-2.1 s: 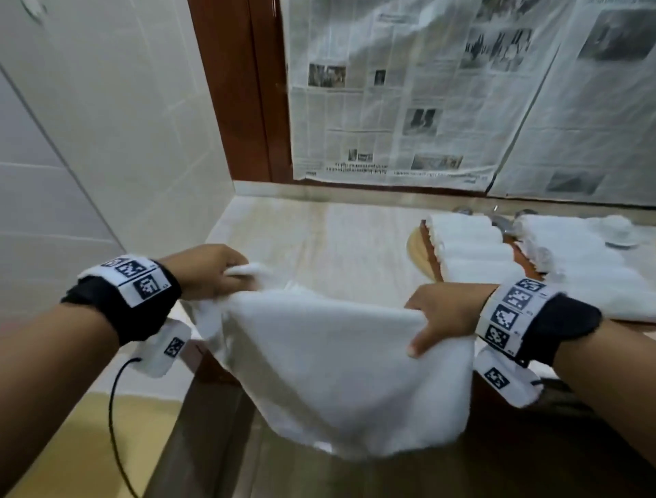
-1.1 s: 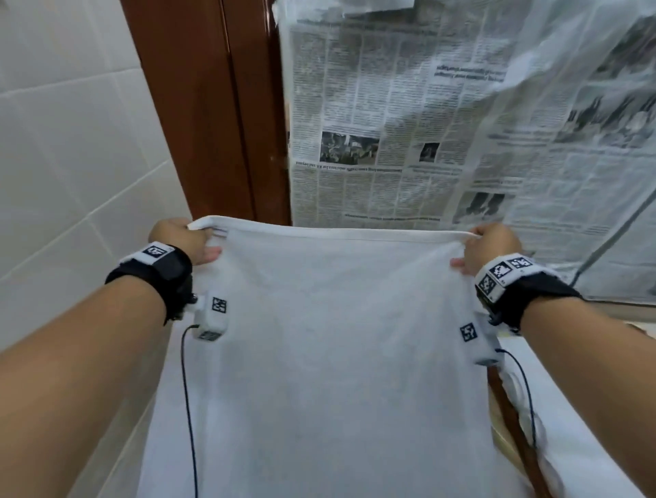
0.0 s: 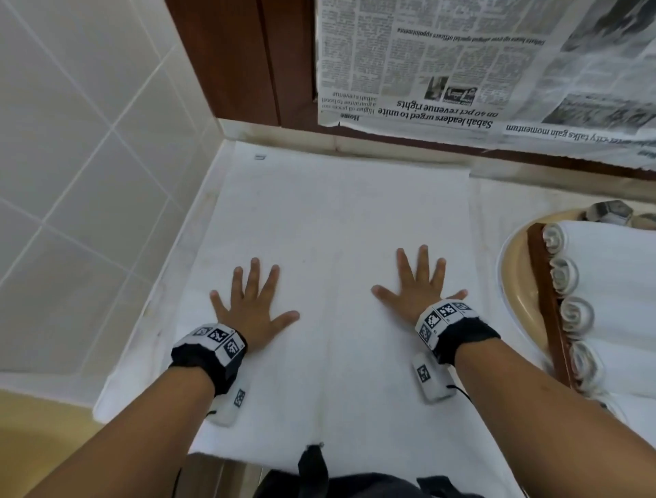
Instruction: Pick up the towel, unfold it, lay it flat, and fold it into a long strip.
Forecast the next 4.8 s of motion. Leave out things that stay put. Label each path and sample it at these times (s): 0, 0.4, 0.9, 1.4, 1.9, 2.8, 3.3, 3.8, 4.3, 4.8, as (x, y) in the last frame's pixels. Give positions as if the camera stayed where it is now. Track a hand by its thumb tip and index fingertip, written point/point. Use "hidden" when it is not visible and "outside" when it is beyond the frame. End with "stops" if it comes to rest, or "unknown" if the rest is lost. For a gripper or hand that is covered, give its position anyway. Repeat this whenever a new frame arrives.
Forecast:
white towel: (333, 287) (339, 296) (338, 289) (337, 298) (339, 297) (339, 301) (339, 292) (337, 303) (336, 326) (335, 337)
left hand: (298, 311)/(275, 265) (292, 335)/(278, 279) (326, 243)/(321, 216) (272, 199)/(252, 168) (268, 209)/(246, 181) (332, 253)/(328, 233) (332, 286)/(328, 256) (338, 348)/(328, 307) (322, 447)/(306, 383) (294, 464)/(284, 395)
right hand: (372, 289)/(398, 253) (375, 303)/(403, 265) (351, 241)/(369, 212) (427, 202)/(453, 181) (422, 212)/(440, 191) (358, 262)/(369, 234) (360, 285)/(371, 258) (362, 332)/(375, 295) (351, 416)/(364, 361) (346, 441)/(363, 384)

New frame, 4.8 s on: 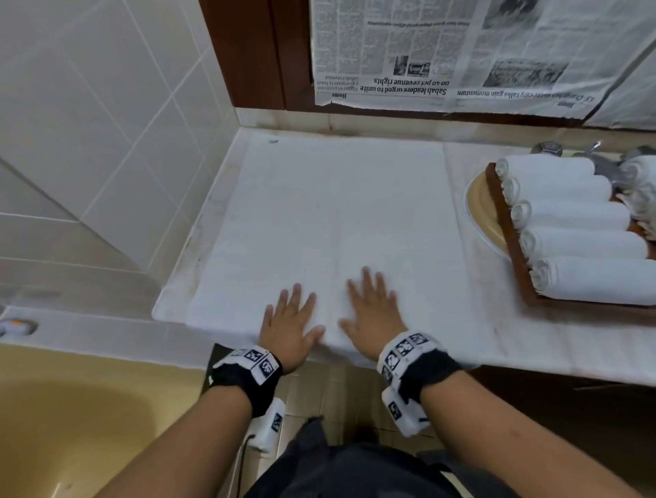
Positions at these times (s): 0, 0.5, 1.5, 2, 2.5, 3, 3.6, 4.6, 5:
left hand: (313, 323)/(301, 293) (303, 320)/(293, 286) (252, 282)/(239, 253) (256, 241)/(247, 218) (269, 203)/(255, 182) (274, 180)/(261, 160) (290, 156)/(274, 139) (268, 188)/(256, 172) (275, 222)/(261, 206)
right hand: (352, 314)/(363, 275) (355, 318)/(372, 286) (410, 307)/(434, 287) (411, 268)/(429, 248) (405, 223)/(424, 202) (412, 192)/(429, 175) (394, 160)/(407, 143) (406, 190)/(420, 176) (388, 236)/(395, 211)

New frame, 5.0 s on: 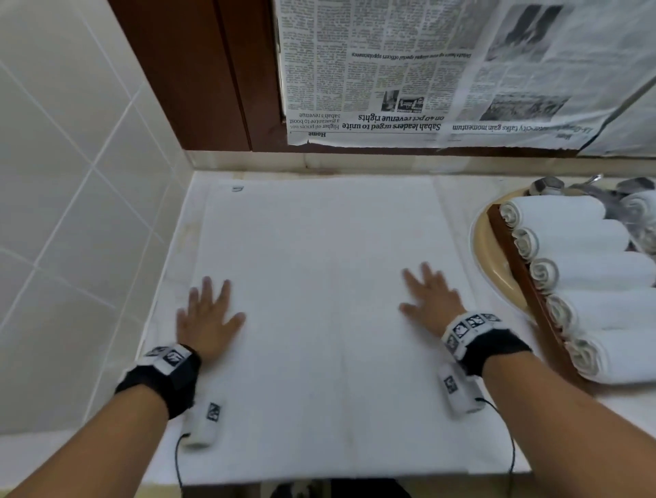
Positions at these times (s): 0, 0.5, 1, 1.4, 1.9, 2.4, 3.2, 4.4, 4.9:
white towel: (336, 308) (333, 322) (335, 334) (343, 343) (355, 351) (346, 353) (255, 379) (273, 321) (266, 305)
left hand: (258, 309)/(235, 281) (260, 406)/(242, 361) (255, 455)/(235, 400) (347, 473)/(325, 410) (351, 488)/(333, 428) (238, 482)/(226, 436) (142, 403)/(184, 426) (250, 329)/(230, 272) (245, 302)/(229, 237)
right hand: (395, 305)/(398, 271) (388, 400)/(399, 354) (411, 445)/(419, 397) (395, 470)/(392, 413) (421, 490)/(415, 432) (491, 445)/(514, 412) (201, 487)/(209, 410) (297, 285)/(279, 257) (261, 219)/(261, 199)

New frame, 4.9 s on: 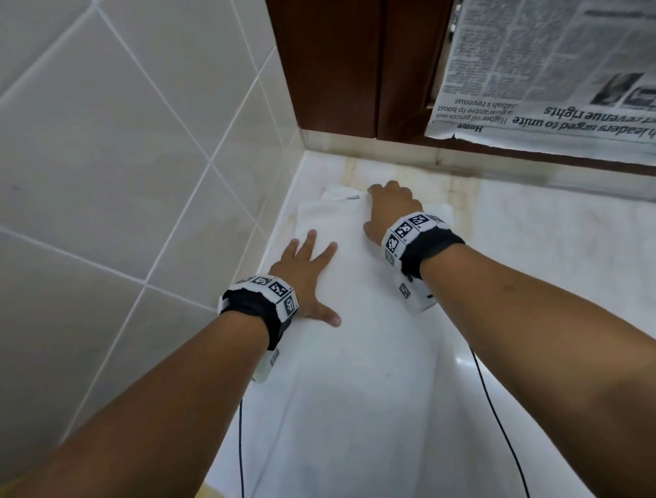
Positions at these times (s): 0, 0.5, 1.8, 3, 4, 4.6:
white towel: (359, 329) (369, 338) (367, 363) (399, 447) (394, 473) outside
left hand: (338, 323)/(331, 241) (330, 196)/(317, 199) (344, 323)/(327, 327) outside outside outside
right hand: (370, 226)/(374, 199) (397, 219)/(397, 210) (392, 399)/(406, 370) (463, 496)/(484, 459) outside outside

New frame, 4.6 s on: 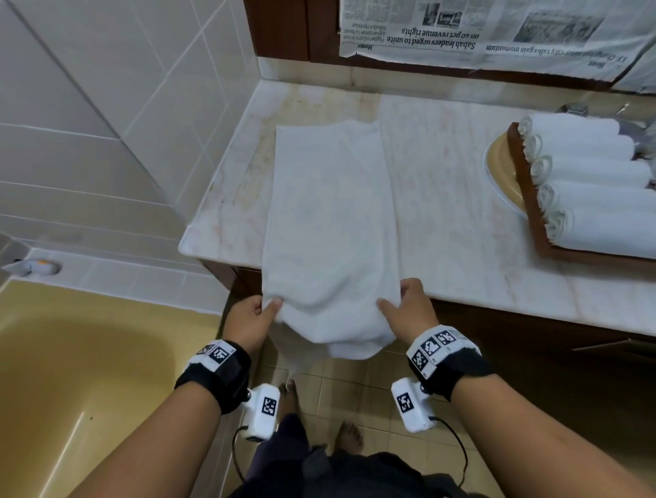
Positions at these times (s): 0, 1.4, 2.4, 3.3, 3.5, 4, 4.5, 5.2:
white towel: (330, 241) (319, 162) (330, 182) (333, 171) (333, 173) (334, 181) (331, 174) (329, 173)
left hand: (279, 300)/(279, 309) (273, 152)/(286, 132) (292, 160)/(283, 159) (286, 137)/(287, 140) (285, 138)/(284, 139) (292, 123)/(296, 127) (300, 145)/(289, 163) (284, 178)/(288, 190)
right hand: (378, 297)/(394, 288) (369, 149)/(355, 137) (370, 156)/(375, 154) (386, 117)/(380, 107) (397, 108)/(389, 90) (369, 123)/(374, 123) (372, 149)/(388, 161) (370, 190)/(368, 200)

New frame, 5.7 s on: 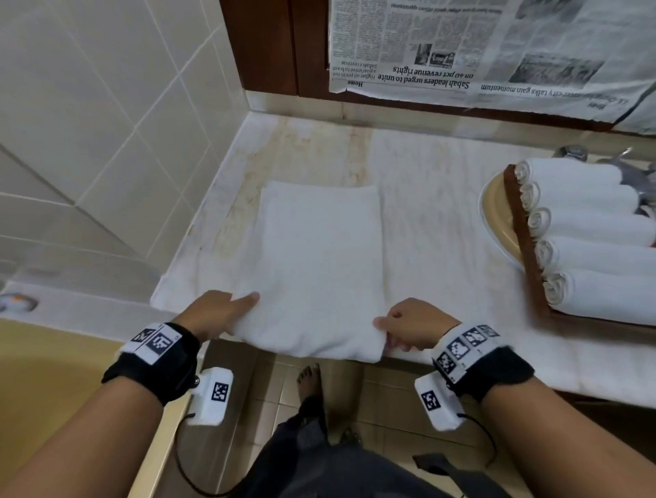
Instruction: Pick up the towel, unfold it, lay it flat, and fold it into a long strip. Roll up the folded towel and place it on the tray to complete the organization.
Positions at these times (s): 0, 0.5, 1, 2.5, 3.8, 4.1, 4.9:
white towel: (316, 269) (321, 265) (343, 197) (346, 237) (356, 265) (358, 267) (351, 279)
left hand: (257, 287)/(250, 307) (280, 300)/(284, 287) (305, 224)/(309, 209) (336, 330)/(330, 275) (310, 308)/(303, 301) (320, 314)/(301, 305) (334, 320)/(316, 315)
right hand: (373, 315)/(389, 331) (360, 314)/(367, 308) (383, 229)/(390, 216) (360, 341)/(371, 280) (386, 329)/(388, 315) (393, 304)/(397, 310) (398, 304)/(395, 306)

